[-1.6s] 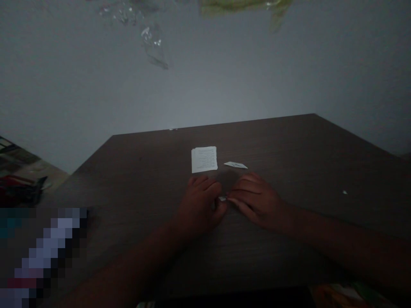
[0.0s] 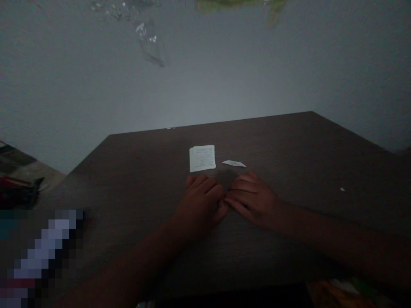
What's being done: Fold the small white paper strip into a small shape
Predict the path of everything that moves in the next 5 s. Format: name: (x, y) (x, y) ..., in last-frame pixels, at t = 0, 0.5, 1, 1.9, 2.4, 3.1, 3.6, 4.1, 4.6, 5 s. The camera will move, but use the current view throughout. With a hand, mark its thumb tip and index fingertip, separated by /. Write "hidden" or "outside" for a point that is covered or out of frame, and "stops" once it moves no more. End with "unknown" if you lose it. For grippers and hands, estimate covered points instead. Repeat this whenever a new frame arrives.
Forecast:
small white creased paper piece: (222, 196) (221, 196) (222, 197) (221, 195) (222, 191) (225, 191) (226, 192) (227, 192) (228, 191) (225, 185)
left hand: (217, 198)/(219, 204) (209, 197)/(212, 201) (215, 198)/(217, 204) (214, 198)/(216, 202) (216, 193)/(221, 192) (221, 198)/(223, 206) (216, 194)/(218, 201) stops
right hand: (225, 198)/(224, 203) (229, 196)/(228, 200) (226, 197)/(227, 203) (227, 198)/(224, 203) (229, 192)/(228, 195) (232, 193)/(231, 201) (240, 185)/(237, 187) (235, 189)/(232, 194) (236, 187)/(234, 194) (232, 187)/(226, 185)

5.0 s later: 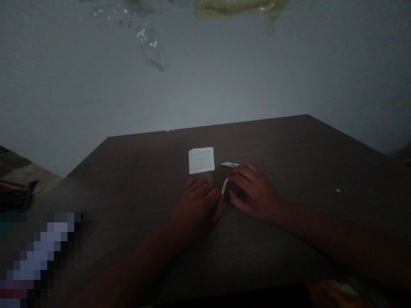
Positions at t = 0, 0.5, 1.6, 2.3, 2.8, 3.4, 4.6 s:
left hand: (218, 195)/(218, 204) (221, 195)/(221, 203) (218, 192)/(220, 192) (214, 188)/(218, 193) (217, 190)/(212, 197) (213, 191)/(213, 197) (214, 203)/(218, 191)
right hand: (231, 188)/(225, 187) (229, 193)/(224, 198) (232, 187)/(228, 189) (230, 189)/(228, 189) (227, 193)/(219, 183) (230, 186)/(226, 190) (228, 206)/(222, 197)

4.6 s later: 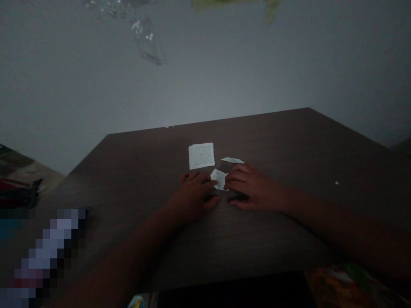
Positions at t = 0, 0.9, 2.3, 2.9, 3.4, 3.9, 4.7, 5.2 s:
left hand: (215, 198)/(218, 186) (215, 197)/(217, 200) (218, 195)/(220, 187) (214, 193)/(214, 183) stops
right hand: (228, 200)/(222, 191) (224, 185)/(225, 187) (220, 183)/(227, 183) (225, 204)/(216, 197) (225, 208)/(215, 194) (226, 202)/(216, 193) (227, 205)/(216, 191) (227, 208)/(215, 191)

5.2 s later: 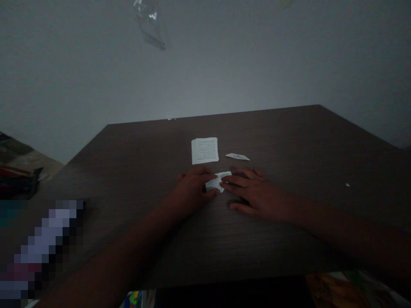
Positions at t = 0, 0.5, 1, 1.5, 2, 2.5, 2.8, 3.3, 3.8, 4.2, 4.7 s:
right hand: (229, 205)/(217, 187) (228, 207)/(219, 188) (227, 207)/(218, 186) (225, 209)/(217, 187) (224, 212)/(216, 186) (225, 186)/(217, 187) (225, 187)/(218, 187) (221, 195)/(217, 185) (224, 189)/(223, 179) (227, 181)/(230, 174) (226, 186)/(228, 175)

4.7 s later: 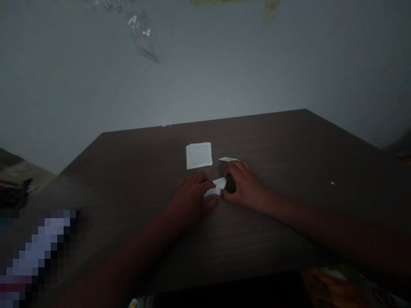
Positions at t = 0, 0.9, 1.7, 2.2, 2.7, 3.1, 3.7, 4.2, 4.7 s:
left hand: (214, 197)/(215, 190) (216, 201)/(217, 193) (216, 201)/(216, 193) (219, 201)/(222, 193) (218, 201)/(222, 197) (217, 202)/(223, 195) (216, 201)/(222, 194) (210, 205)/(222, 196) (202, 204)/(213, 195)
right hand: (222, 189)/(223, 179) (221, 196)/(222, 183) (226, 183)/(231, 176) (224, 178)/(229, 173) (226, 185)/(224, 186) (225, 182)/(223, 184) (226, 194)/(225, 197) (227, 195)/(220, 199) (232, 204)/(223, 208)

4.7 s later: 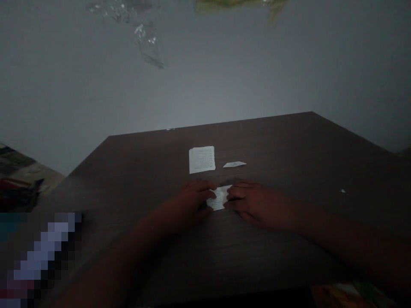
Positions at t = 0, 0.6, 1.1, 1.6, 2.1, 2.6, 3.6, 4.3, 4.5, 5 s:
left hand: (205, 208)/(216, 200) (206, 206)/(218, 204) (211, 203)/(214, 208) (213, 197)/(217, 200) (214, 198)/(217, 199) (214, 200)/(218, 200) (216, 204)/(219, 200) stops
right hand: (235, 209)/(225, 213) (235, 211)/(223, 212) (237, 214)/(225, 214) (237, 212)/(225, 216) (237, 213)/(222, 215) (237, 214)/(224, 215) (237, 211)/(224, 215) (234, 207)/(217, 202) stops

